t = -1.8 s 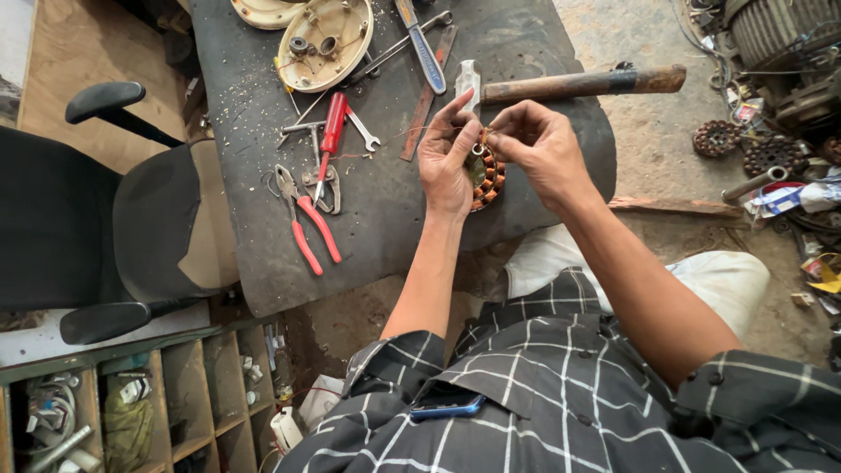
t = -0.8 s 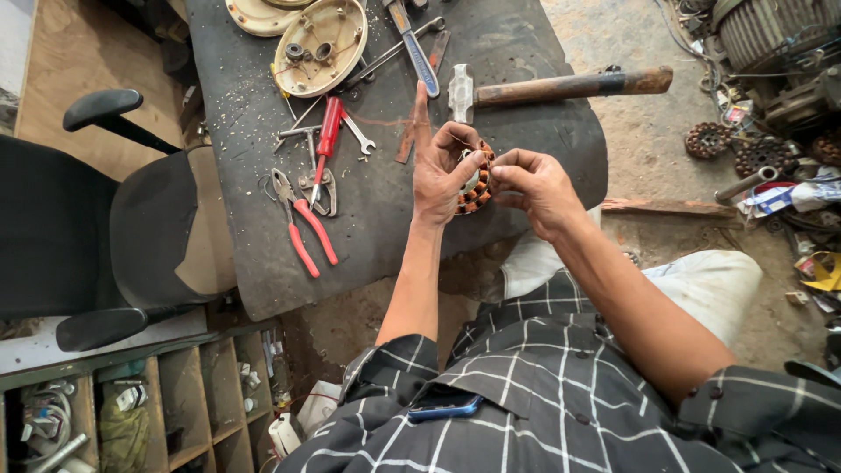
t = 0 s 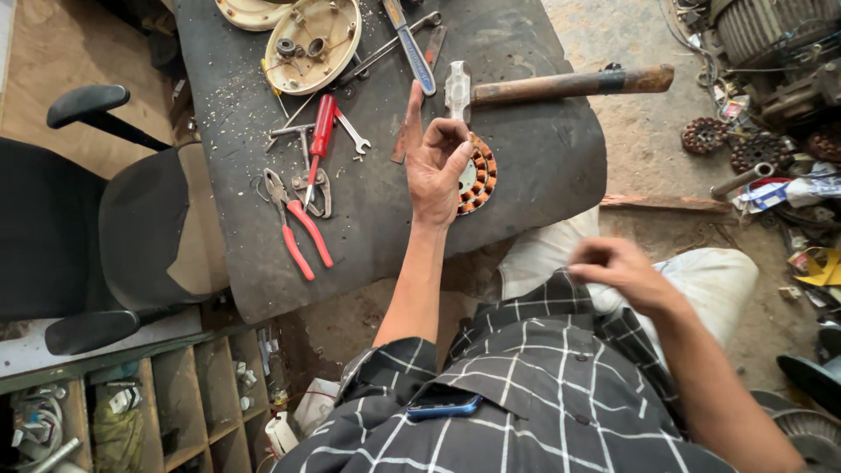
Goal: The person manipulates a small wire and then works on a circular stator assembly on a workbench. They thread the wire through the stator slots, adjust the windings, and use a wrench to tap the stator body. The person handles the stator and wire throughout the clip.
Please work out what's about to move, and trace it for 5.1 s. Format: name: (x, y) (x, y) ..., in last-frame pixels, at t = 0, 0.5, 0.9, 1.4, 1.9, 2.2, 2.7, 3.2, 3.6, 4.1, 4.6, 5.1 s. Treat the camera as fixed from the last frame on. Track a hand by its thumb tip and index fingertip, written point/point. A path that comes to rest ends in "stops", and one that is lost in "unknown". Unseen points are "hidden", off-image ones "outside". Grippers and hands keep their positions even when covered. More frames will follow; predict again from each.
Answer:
circular stator with copper windings and pink rim: (470, 173) (467, 175) (466, 173) (465, 175) (466, 176) (467, 176) (461, 180) (454, 180) (454, 180) (450, 182) (454, 175) (461, 173)
left hand: (472, 146)/(419, 86) (467, 173)/(450, 110) (472, 168)/(436, 111) (470, 164)/(446, 115) (471, 162)/(445, 114) (473, 166)/(448, 114) (456, 161)/(431, 103) (419, 149)/(385, 93) (426, 143)/(389, 95) (415, 144)/(376, 101) (438, 132)/(394, 88) (452, 139)/(409, 91)
right hand: (569, 272)/(569, 271) (570, 228)/(566, 213) (484, 227)/(479, 230) (513, 187)/(504, 179) (542, 244)/(530, 236) (563, 192)/(562, 171) (465, 151)/(462, 137) (438, 155)/(435, 132) (434, 147)/(429, 124) (431, 152)/(428, 133) (448, 119)/(437, 98) (492, 185)/(480, 131)

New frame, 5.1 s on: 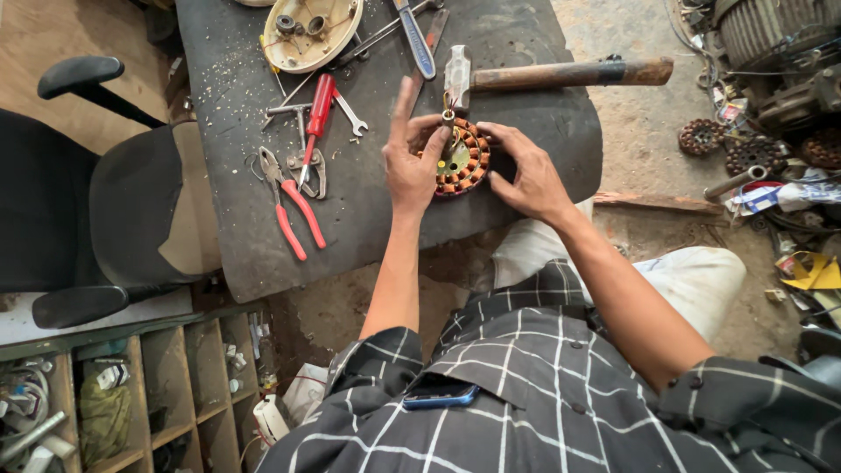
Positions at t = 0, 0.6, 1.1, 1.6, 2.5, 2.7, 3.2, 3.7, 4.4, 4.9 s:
circular stator with copper windings and pink rim: (456, 158) (442, 166) (449, 170) (462, 185) (465, 182) (462, 186) (471, 186) (478, 178) (464, 185) (462, 201)
left hand: (449, 122)/(407, 72) (403, 123)/(409, 106) (408, 129)/(418, 113) (420, 141)/(439, 132) (443, 163)/(438, 128) (452, 160)/(446, 126) (483, 182)/(461, 125) (491, 169)/(457, 134) (466, 173)/(438, 155) (458, 197)/(421, 166)
right hand: (487, 171)/(477, 115) (492, 150)/(484, 111) (489, 153)/(479, 125) (483, 164)/(475, 134) (482, 154)/(476, 128) (470, 154)/(455, 138) (487, 169)/(468, 149) (492, 151)/(482, 132) (474, 130)/(464, 112) (471, 37)/(466, 22)

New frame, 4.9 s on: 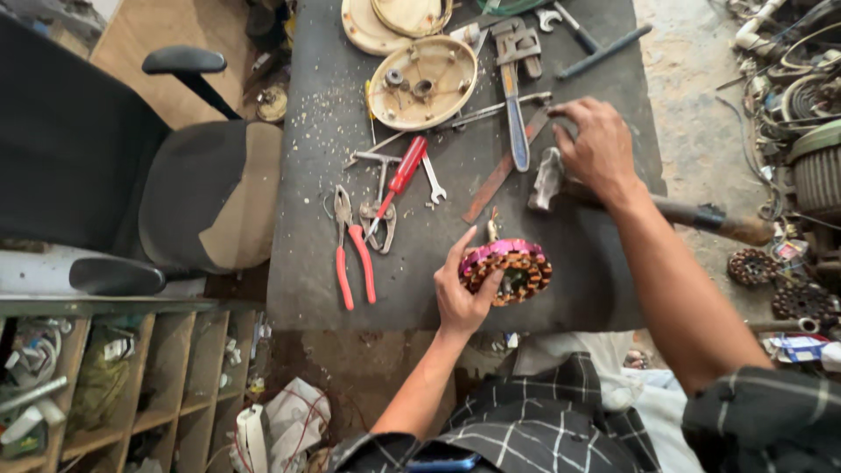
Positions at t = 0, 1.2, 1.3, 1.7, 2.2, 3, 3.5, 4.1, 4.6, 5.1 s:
large open-ended steel wrench: (570, 26) (594, 69) (596, 73) (589, 260) (558, 284) (546, 278) (538, 260) (534, 266) (571, 277) (547, 269)
left hand: (504, 267)/(475, 228) (497, 273)/(469, 231) (499, 275)/(470, 232) (499, 255)/(466, 220) (500, 251)/(470, 217) (497, 252)/(467, 218) (496, 252)/(467, 217) (495, 256)/(466, 222) stops

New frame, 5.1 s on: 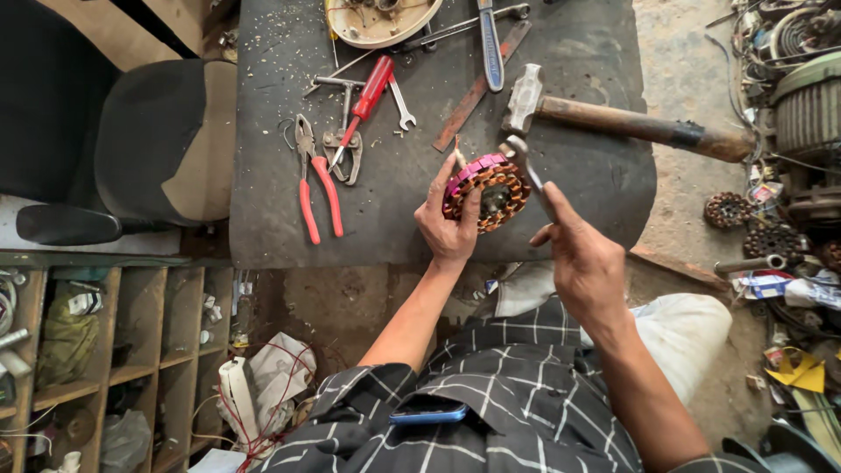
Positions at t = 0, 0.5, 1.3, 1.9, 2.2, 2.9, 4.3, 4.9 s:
large open-ended steel wrench: (534, 180) (535, 185) (513, 187) (527, 184) (517, 186) (536, 176) (573, 204) (519, 187)
right hand: (554, 228)/(553, 184) (554, 233)/(551, 190) (545, 234)/(530, 189) (560, 234)/(550, 186) (545, 231)/(538, 192) (556, 233)/(547, 184) (589, 256)/(598, 216) (555, 236)/(545, 195)

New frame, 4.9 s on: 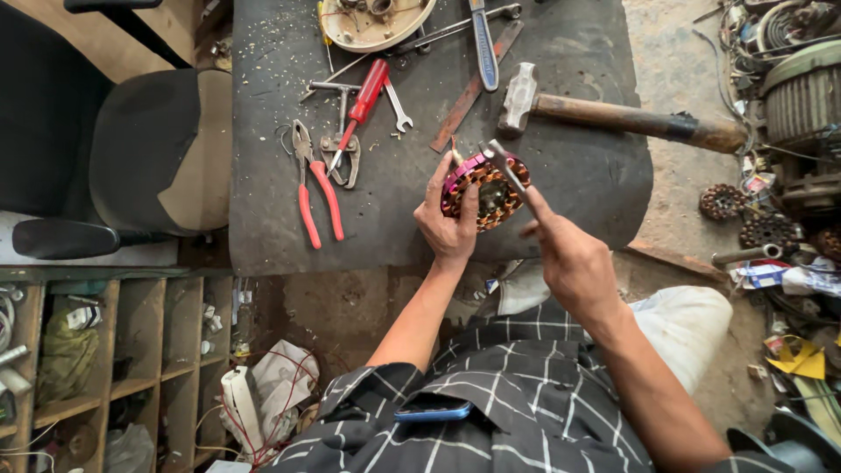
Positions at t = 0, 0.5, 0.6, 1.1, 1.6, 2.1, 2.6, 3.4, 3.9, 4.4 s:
large open-ended steel wrench: (516, 181) (523, 168) (519, 170) (527, 170) (527, 164) (528, 167) (519, 177) (517, 186) (531, 183) (517, 176)

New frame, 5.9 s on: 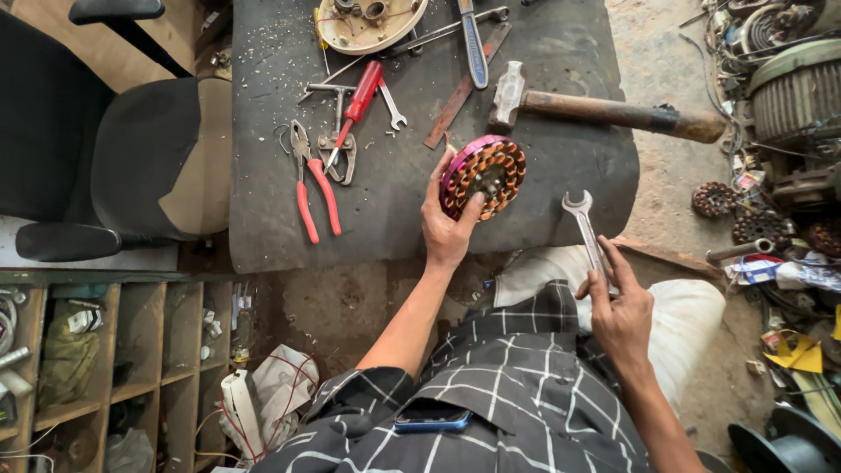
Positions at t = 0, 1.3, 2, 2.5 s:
circular stator with copper windings and pink rim: (482, 177) (516, 241) (490, 202) (491, 201)
large open-ended steel wrench: (590, 243) (594, 186) (555, 203) (548, 202)
left hand: (482, 194)/(449, 151) (496, 256)/(492, 216) (480, 217)/(465, 186) (486, 216)/(473, 184)
right hand: (591, 272)/(602, 238) (549, 260)/(562, 221) (571, 241)/(571, 206) (560, 237)/(561, 201)

